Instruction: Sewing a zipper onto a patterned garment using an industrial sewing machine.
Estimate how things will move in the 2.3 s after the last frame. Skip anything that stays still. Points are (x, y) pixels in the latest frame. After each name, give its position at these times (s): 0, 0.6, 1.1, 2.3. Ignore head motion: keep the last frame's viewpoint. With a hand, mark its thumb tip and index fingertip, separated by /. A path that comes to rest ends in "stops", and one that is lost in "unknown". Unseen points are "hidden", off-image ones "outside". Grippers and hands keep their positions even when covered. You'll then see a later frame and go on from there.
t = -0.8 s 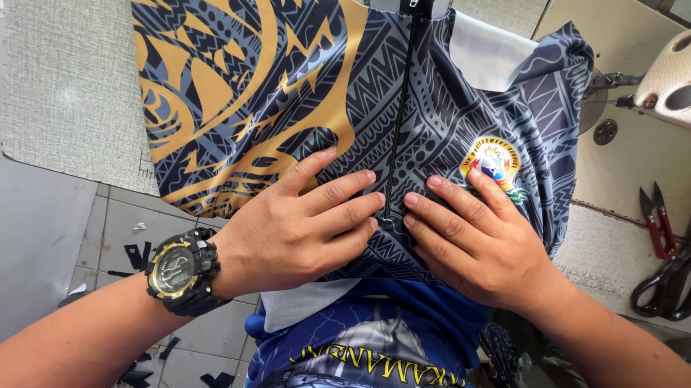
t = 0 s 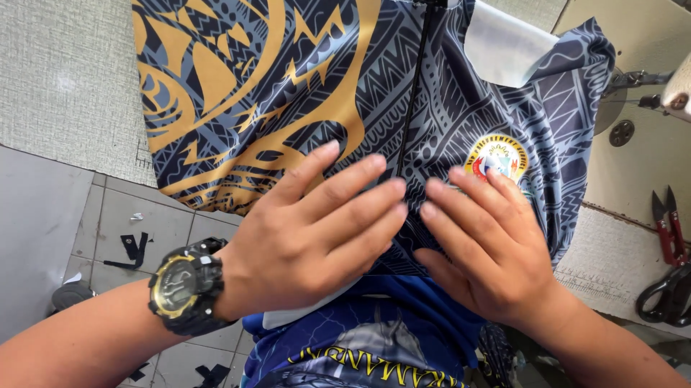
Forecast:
navy and gold patterned garment with zipper: (383, 113) (389, 125) stops
left hand: (388, 241)/(405, 202) (398, 209)/(416, 88) (397, 205)/(414, 85) (390, 193)/(414, 42)
right hand: (416, 255)/(426, 208) (406, 202)/(431, 101) (410, 180)/(433, 97) (405, 168)/(425, 61)

